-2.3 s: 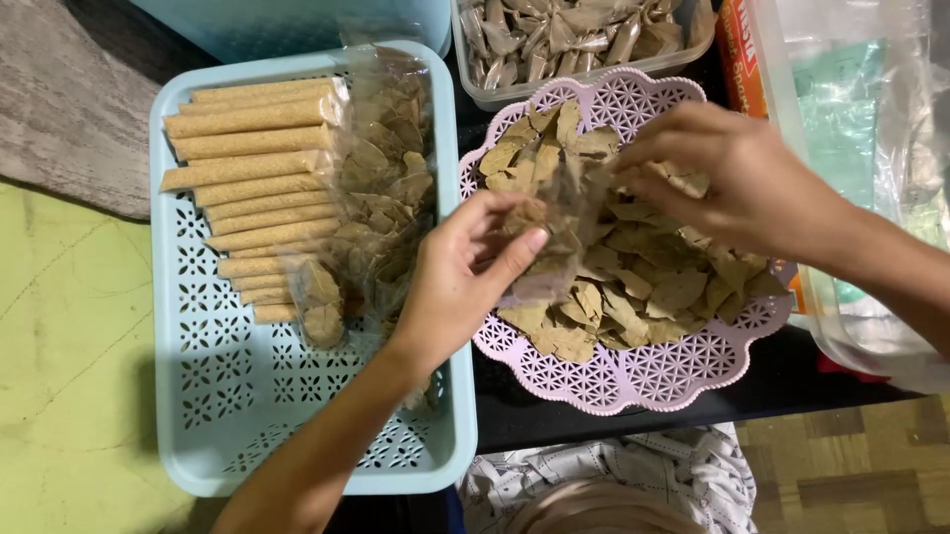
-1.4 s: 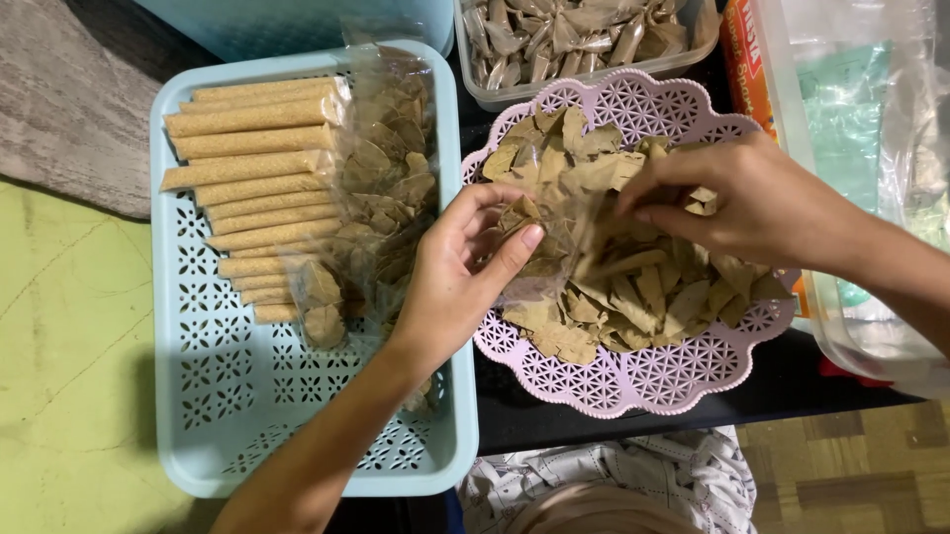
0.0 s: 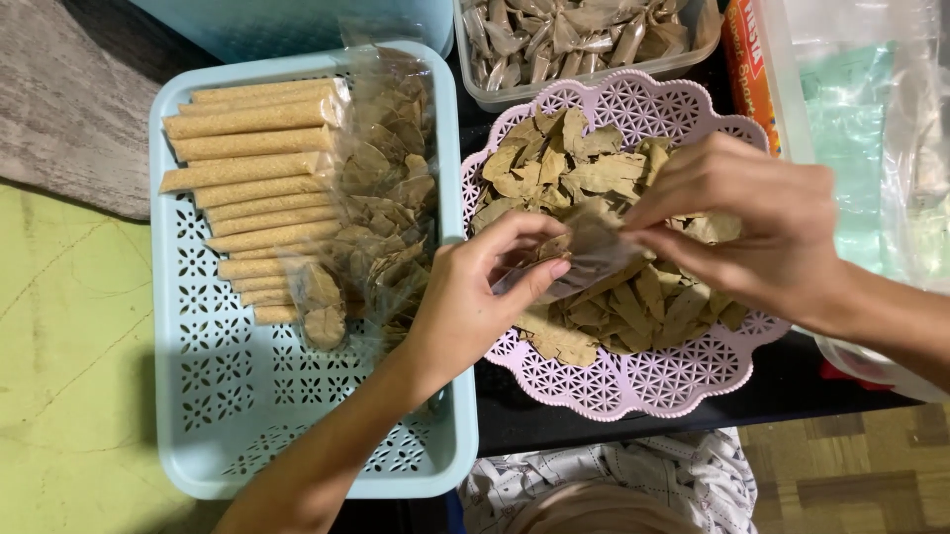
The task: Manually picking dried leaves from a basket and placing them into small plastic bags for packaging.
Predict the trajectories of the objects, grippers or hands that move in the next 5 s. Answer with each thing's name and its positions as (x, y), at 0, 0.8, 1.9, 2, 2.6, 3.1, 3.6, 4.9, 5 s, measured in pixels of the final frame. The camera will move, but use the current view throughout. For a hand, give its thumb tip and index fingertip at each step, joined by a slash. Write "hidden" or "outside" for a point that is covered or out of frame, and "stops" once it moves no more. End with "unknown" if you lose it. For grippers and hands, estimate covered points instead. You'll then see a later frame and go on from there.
small clear plastic bag of dried leaves: (576, 261) (554, 249) (565, 240) (566, 239) (565, 239) (563, 243) (564, 244) (581, 263) (585, 264)
dried bay leaf: hidden hidden hidden hidden hidden hidden (634, 170) (628, 204) (611, 222)
left hand: (557, 271)/(561, 238) (539, 253)/(538, 217) (540, 250)/(537, 213) (540, 248)/(537, 213) (540, 248)/(536, 212) (543, 253)/(542, 218) (543, 252)/(542, 220) (556, 276)/(560, 252) (557, 279)/(562, 254)
right hand: (634, 233)/(640, 225) (620, 261)/(589, 218) (646, 207)/(628, 183) (647, 202)/(627, 179) (636, 225)/(614, 183) (632, 236)/(579, 220) (656, 159)/(634, 158) (662, 204)/(665, 175) (646, 213)/(638, 193)

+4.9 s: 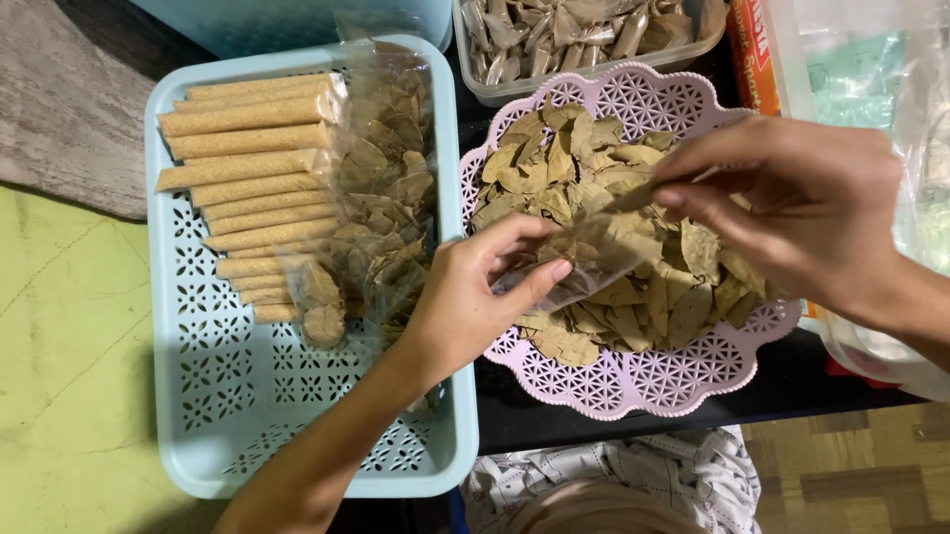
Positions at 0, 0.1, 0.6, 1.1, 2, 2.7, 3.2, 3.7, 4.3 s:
small clear plastic bag of dried leaves: (582, 261) (585, 262) (589, 270) (570, 263) (565, 248) (567, 249) (571, 250) (584, 264) (579, 267)
dried bay leaf: (629, 200) (612, 219) (601, 240) (572, 223) hidden hidden hidden hidden hidden
dried bay leaf: hidden hidden hidden hidden hidden hidden (652, 183) (692, 162) (604, 228)
left hand: (556, 274)/(560, 250) (557, 277)/(562, 252) (560, 280)/(569, 252) (556, 277)/(551, 246) (543, 255)/(542, 227) (548, 262)/(547, 225) (552, 266)/(551, 226) (564, 281)/(567, 240) (559, 278)/(564, 247)
right hand: (664, 201)/(668, 171) (648, 210)/(640, 189) (636, 234)/(643, 220) (653, 241)/(623, 182) (628, 216)/(600, 185) (647, 199)/(634, 186) (671, 170)/(659, 159) (715, 163)/(726, 96) (633, 230)/(639, 206)

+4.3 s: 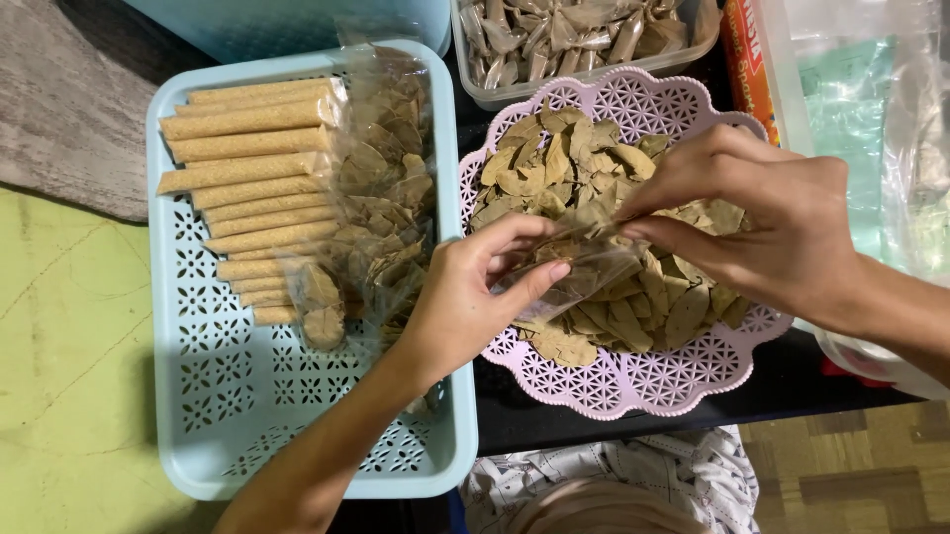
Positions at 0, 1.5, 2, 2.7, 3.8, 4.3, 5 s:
small clear plastic bag of dried leaves: (576, 267) (563, 265) (577, 267) (552, 245) (558, 249) (570, 257) (574, 260)
dried bay leaf: hidden hidden hidden hidden (606, 208) (663, 154) (630, 197)
left hand: (556, 279)/(561, 248) (556, 274)/(555, 240) (559, 282)/(565, 236) (536, 248)/(532, 201) (542, 255)/(540, 220) (551, 271)/(552, 240) (558, 277)/(560, 237)
right hand: (628, 230)/(634, 207) (630, 229)/(624, 203) (629, 229)/(638, 213) (619, 230)/(579, 183) (629, 221)/(635, 201) (681, 150)/(673, 145) (649, 204)/(641, 189)

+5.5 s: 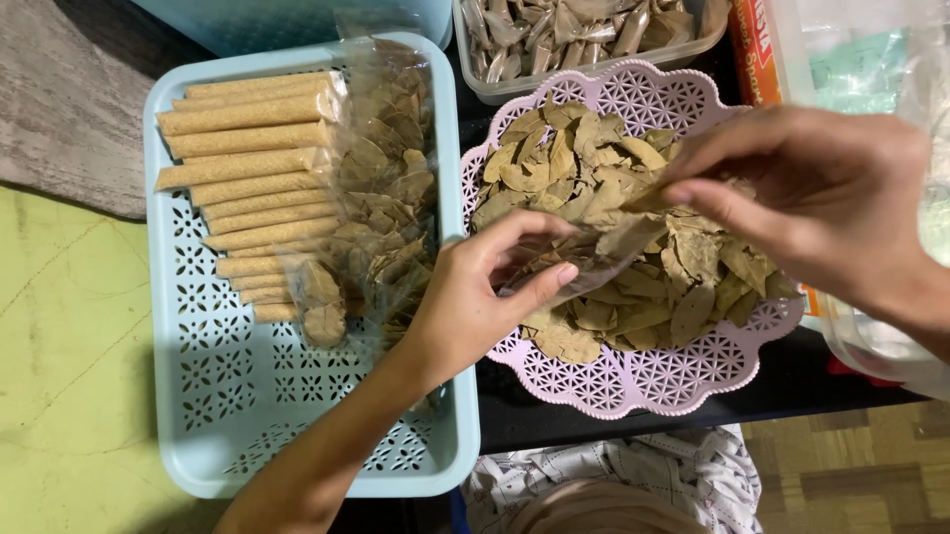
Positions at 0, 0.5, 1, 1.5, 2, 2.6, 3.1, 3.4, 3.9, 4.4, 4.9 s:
small clear plastic bag of dried leaves: (582, 261) (580, 264) (584, 268) (572, 260) (574, 256) (574, 253) (558, 249) (475, 257) (244, 309) (297, 324) (305, 349)
dried bay leaf: (644, 199) (607, 225) (596, 241) (580, 229) hidden hidden hidden hidden hidden hidden hidden
left hand: (564, 276)/(569, 240) (564, 278)/(570, 243) (566, 282)/(571, 245) (562, 279)/(562, 238) (548, 253)/(549, 213) (542, 253)/(541, 242) (516, 237)/(526, 226) (417, 225)/(430, 217) (195, 240)/(199, 201) (273, 262)/(286, 244) (317, 337)/(313, 260)
right hand: (676, 194)/(681, 171) (647, 219)/(644, 202) (640, 240)/(624, 217) (619, 248)/(613, 216) (649, 199)/(652, 192) (646, 231)/(627, 154) (651, 203)/(625, 155) (649, 215)/(614, 173) (641, 225)/(607, 200) (643, 234)/(608, 213) (640, 240)/(608, 229)

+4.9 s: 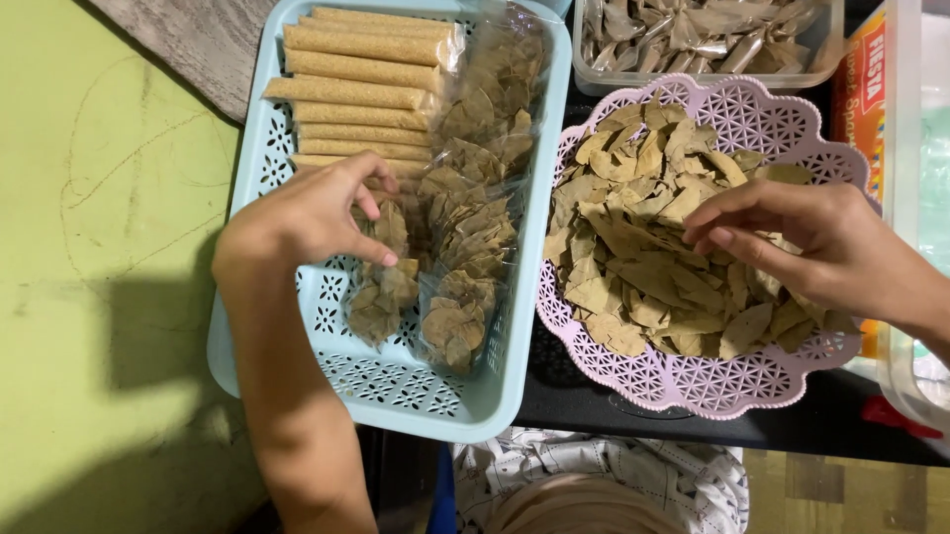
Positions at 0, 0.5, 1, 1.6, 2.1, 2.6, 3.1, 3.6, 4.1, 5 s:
small clear plastic bag of dried leaves: (382, 274) (379, 280) (382, 263) (392, 251) (389, 248) (391, 230) stops
left hand: (391, 268)/(397, 197) (392, 248)/(396, 206) (378, 214)/(376, 227) (400, 242)/(379, 191) (391, 233)/(376, 168) (370, 153)/(350, 130) (370, 81)/(362, 73) (502, 133)/(535, 114) (654, 284)/(703, 268) (693, 258)/(690, 201)
right hand: (720, 245)/(689, 229) (718, 251)/(687, 234) (713, 258)/(681, 241) (709, 268)/(676, 251) (706, 267)/(677, 259) (720, 260)/(686, 250) (718, 249)/(688, 230) (773, 232)/(706, 227) outside (867, 141)/(858, 134)

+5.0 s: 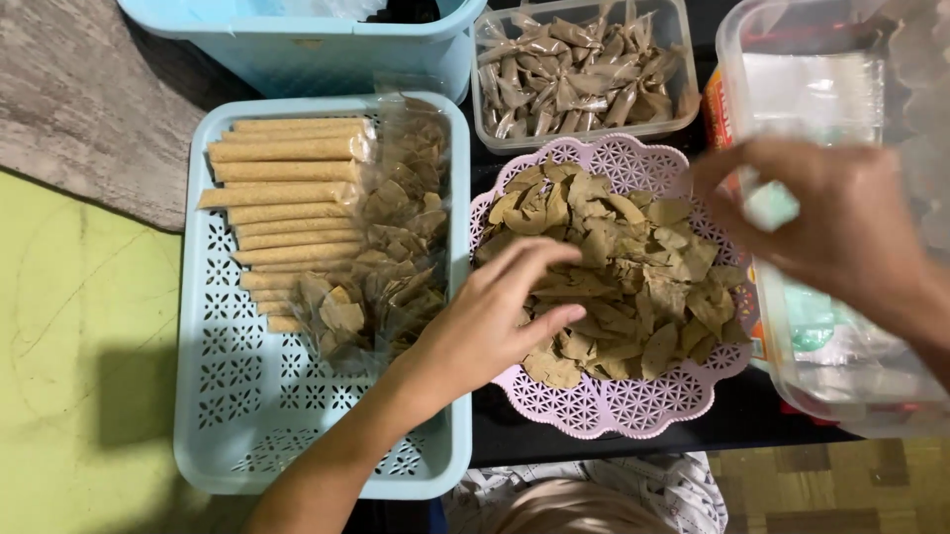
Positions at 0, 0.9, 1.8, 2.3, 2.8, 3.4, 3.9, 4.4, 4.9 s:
empty small clear plastic bag: (698, 215) (591, 308) (584, 318) (552, 288) (536, 296) (529, 285) (534, 285) (550, 300) (549, 301)
left hand: (580, 314)/(578, 257) (559, 317)/(551, 312) (573, 324)/(578, 305) (541, 296)/(533, 290) (534, 296)/(526, 290) (516, 285)/(516, 277) (520, 290)/(521, 285) (538, 308)/(538, 304) (541, 309)/(548, 281)
right hand: (714, 186)/(705, 183) (628, 256)/(629, 243) (610, 278)/(601, 264) (603, 317)/(580, 232) (599, 349)/(556, 259) (615, 284)/(589, 252) (633, 254)/(606, 214) (631, 238)/(602, 223) (616, 263)/(595, 244)

